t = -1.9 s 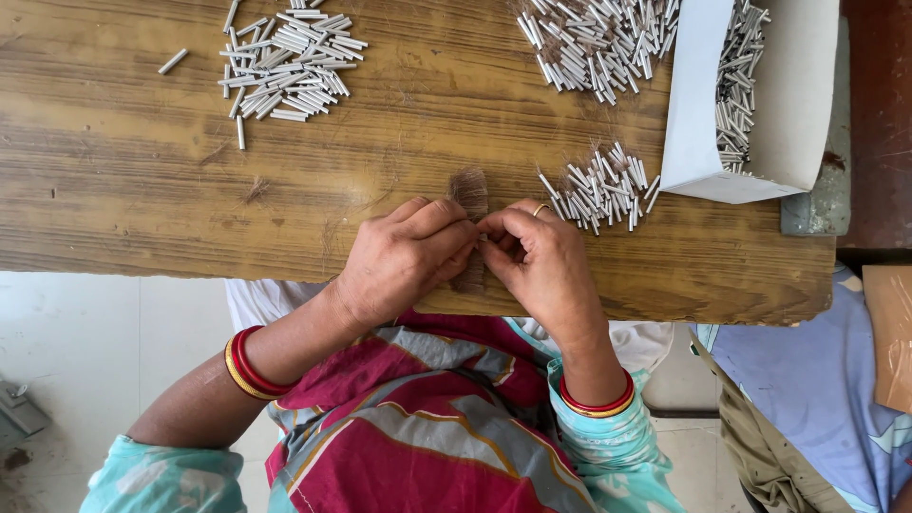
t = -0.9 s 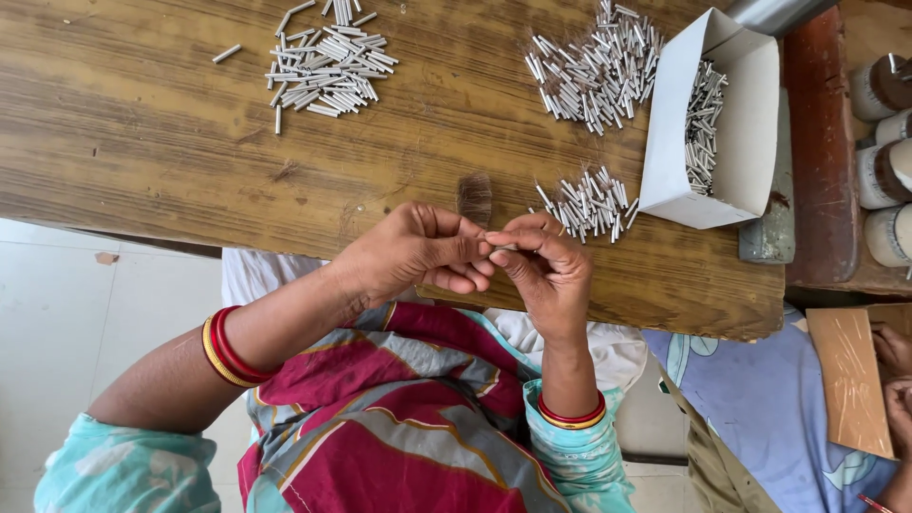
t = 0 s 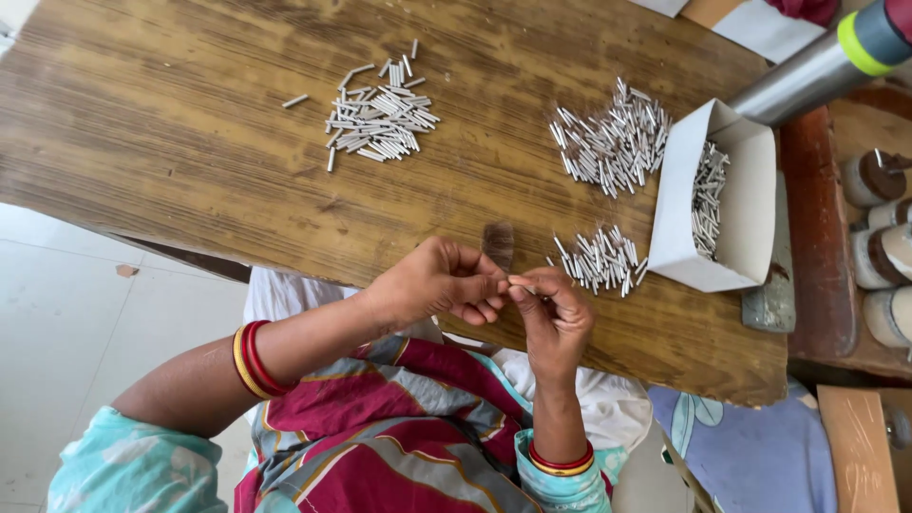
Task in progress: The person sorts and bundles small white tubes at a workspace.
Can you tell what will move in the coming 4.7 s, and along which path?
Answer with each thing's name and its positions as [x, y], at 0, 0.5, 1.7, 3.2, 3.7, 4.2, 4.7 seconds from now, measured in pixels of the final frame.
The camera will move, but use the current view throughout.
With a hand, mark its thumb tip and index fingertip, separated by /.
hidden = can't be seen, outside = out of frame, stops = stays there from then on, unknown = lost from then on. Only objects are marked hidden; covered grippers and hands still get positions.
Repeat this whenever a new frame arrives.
tuft of brown bristles: [519, 288] [547, 283] [550, 272] [533, 275] [521, 266] [514, 274] hidden
left hand: [493, 272]/[501, 278] [415, 38]/[413, 38] [502, 282]/[518, 262] [491, 291]/[523, 237] [493, 272]/[510, 220] [500, 276]/[507, 267] [494, 287]/[546, 242]
right hand: [512, 287]/[515, 282] [535, 280]/[535, 278] [535, 273]/[532, 272] [525, 282]/[534, 253] [525, 278]/[526, 263] [514, 282]/[530, 269] [530, 277]/[558, 265]

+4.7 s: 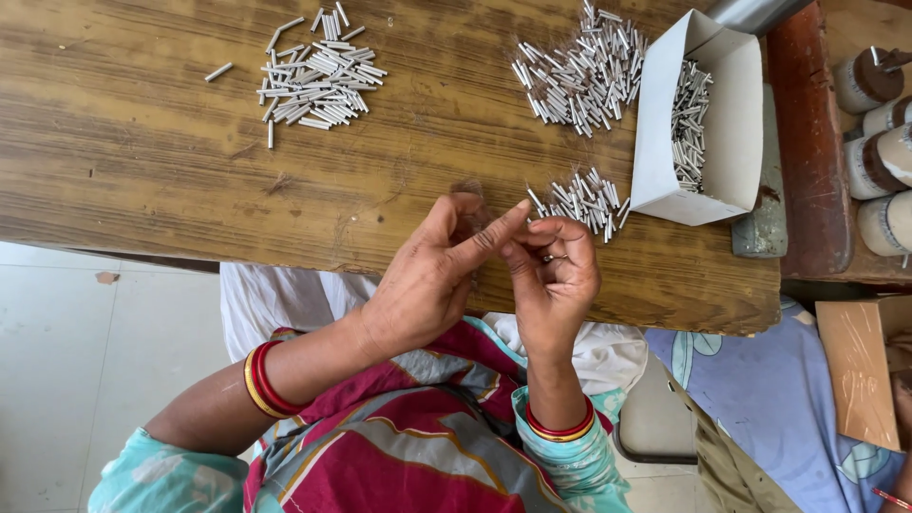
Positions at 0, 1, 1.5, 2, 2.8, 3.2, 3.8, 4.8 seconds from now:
tuft of brown bristles: hidden hidden hidden hidden [493, 247] [495, 243] [501, 235] [521, 238]
left hand: [468, 256]/[517, 202] [460, 231]/[469, 212] [457, 244]/[461, 233] [466, 247]/[473, 225] [470, 246]/[481, 252] [470, 242]/[485, 248] [468, 232]/[479, 239] [389, 18]/[392, 13]
right hand: [507, 241]/[536, 225] [495, 224]/[498, 195] [477, 241]/[477, 220] [481, 242]/[482, 221] [488, 256]/[490, 230] [494, 248]/[493, 235] [512, 244]/[517, 219] [521, 236]/[519, 230]

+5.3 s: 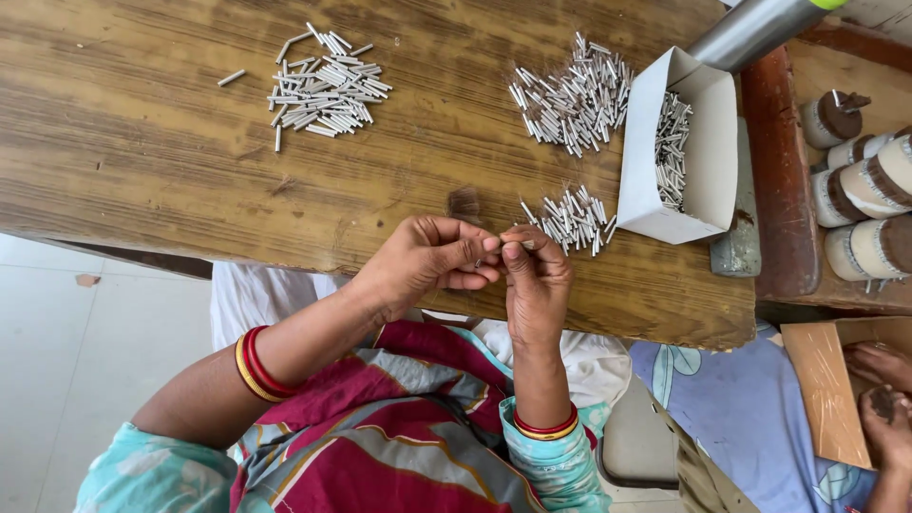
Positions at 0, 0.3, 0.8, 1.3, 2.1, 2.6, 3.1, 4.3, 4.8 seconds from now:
tuft of brown bristles: [519, 245] [517, 245] [522, 242] [505, 246] [504, 244] [488, 235] [499, 243] hidden hidden
left hand: [482, 241]/[494, 248] [483, 254]/[491, 242] [472, 263]/[497, 204] [477, 261]/[498, 211] [477, 259]/[498, 207] [474, 252]/[488, 215] [479, 246]/[487, 235] [413, 223]/[438, 168] [432, 214]/[444, 166]
right hand: [511, 248]/[513, 242] [503, 241]/[504, 241] [509, 244]/[505, 240] [501, 246]/[500, 241] [500, 249]/[499, 233] [500, 249]/[503, 237] [500, 250]/[513, 253] [577, 238]/[540, 172] [561, 229]/[532, 174]

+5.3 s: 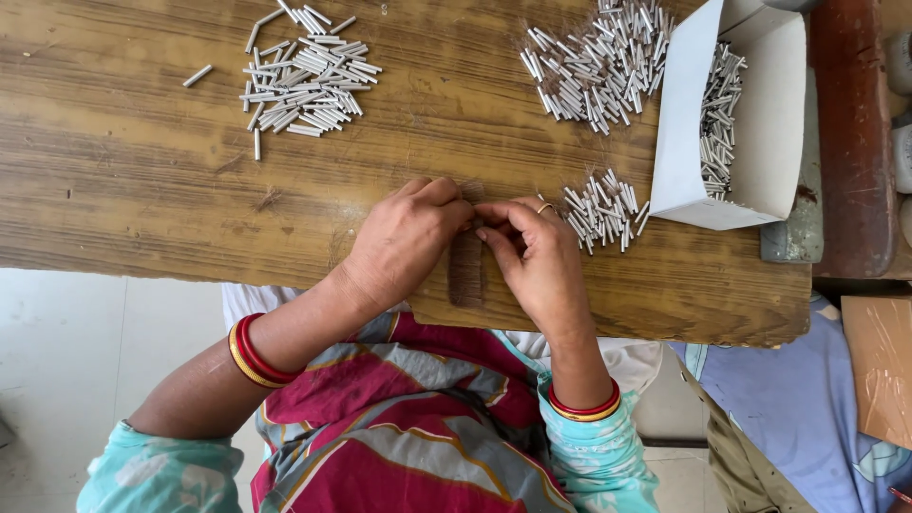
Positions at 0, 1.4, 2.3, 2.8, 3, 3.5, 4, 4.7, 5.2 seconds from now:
small white tube: [198, 76] [198, 76] [198, 76] [198, 76] [198, 76] hidden hidden [496, 251] [489, 252]
tuft of brown bristles: hidden [479, 220] [497, 249] [498, 248] [506, 244] [533, 242] [523, 241] [529, 236] [509, 241]
left hand: [454, 228]/[464, 217] [460, 219]/[466, 217] [472, 240]/[484, 246] [465, 244]/[478, 249] [351, 154]/[355, 144] [354, 139]/[359, 120] [480, 241]/[493, 245] [470, 262]/[500, 198] [468, 263]/[497, 203]
right hand: [483, 230]/[483, 209] [484, 237]/[486, 197] [506, 242]/[506, 236] [487, 252]/[490, 241] [500, 244]/[500, 239] [523, 243]/[520, 241] [512, 244]/[516, 239] [515, 239]/[509, 232] [504, 243]/[502, 232]

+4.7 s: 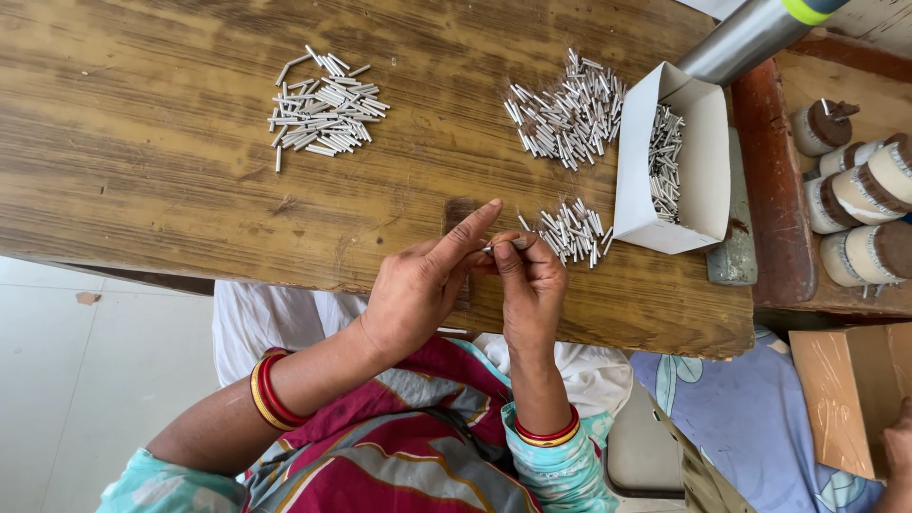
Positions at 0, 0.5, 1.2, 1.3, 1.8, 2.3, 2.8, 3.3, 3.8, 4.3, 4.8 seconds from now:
small white tube: [486, 248] [480, 250] [482, 246] [483, 248] [498, 246] [511, 244] [523, 242] stops
tuft of brown bristles: [513, 244] [495, 249] [494, 245] [493, 247] [480, 248] [486, 241] hidden hidden hidden hidden hidden
left hand: [462, 264]/[489, 203] [460, 266]/[486, 208] [464, 263]/[488, 204] [472, 261]/[483, 198] [467, 257]/[475, 235] [460, 255]/[487, 228] [491, 296]/[486, 213] [398, 217]/[429, 171] [449, 240]/[461, 219] [436, 256]/[459, 193] [406, 294]/[375, 229]
right hand: [501, 246]/[496, 242] [491, 251]/[490, 242] [488, 249]/[486, 236] [487, 252]/[485, 235] [489, 256]/[496, 237] [489, 253]/[507, 231] [532, 241]/[554, 221] [561, 233]/[524, 173] [497, 238]/[498, 211] [501, 233]/[498, 192] [467, 247]/[477, 194]

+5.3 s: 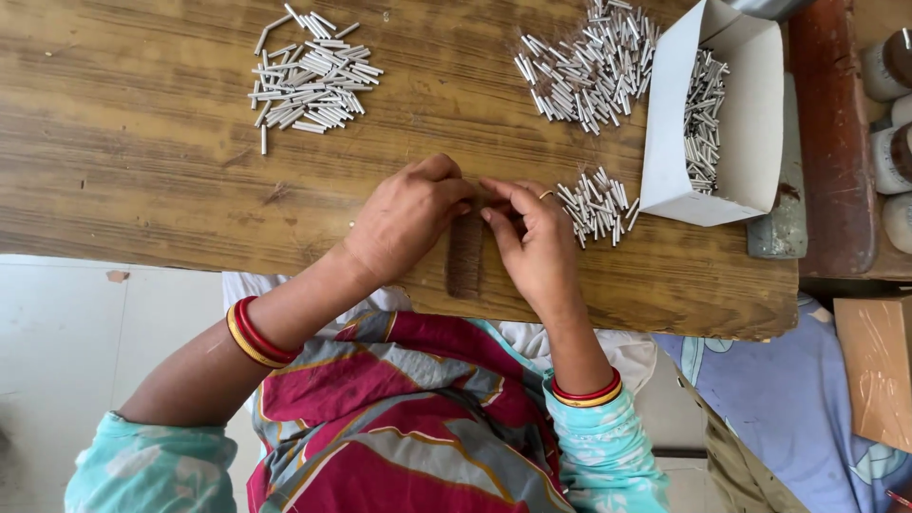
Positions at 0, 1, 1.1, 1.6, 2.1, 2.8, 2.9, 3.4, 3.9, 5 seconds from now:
small white tube: [264, 140] [264, 140] [264, 140] [264, 140] [264, 140] [264, 140] [264, 140] [304, 140] [342, 140] [484, 239]
tuft of brown bristles: hidden hidden hidden [479, 193] [487, 215] [498, 216] [498, 224] [508, 231] [530, 226] [528, 222]
left hand: [461, 207]/[470, 196] [466, 224]/[467, 202] [466, 224]/[467, 203] [462, 202]/[463, 192] [467, 215]/[483, 221] [465, 219]/[478, 223] [464, 223]/[478, 229] [300, 134]/[291, 131] [347, 152]/[349, 123] [470, 251]/[494, 180]
right hand: [488, 210]/[487, 179] [479, 219]/[481, 199] [480, 218]/[482, 198] [476, 212]/[477, 186] [489, 227]/[492, 212] [532, 219]/[530, 208] [515, 230]/[516, 208] [504, 229]/[505, 226] [519, 231]/[514, 227] [510, 224]/[506, 222]

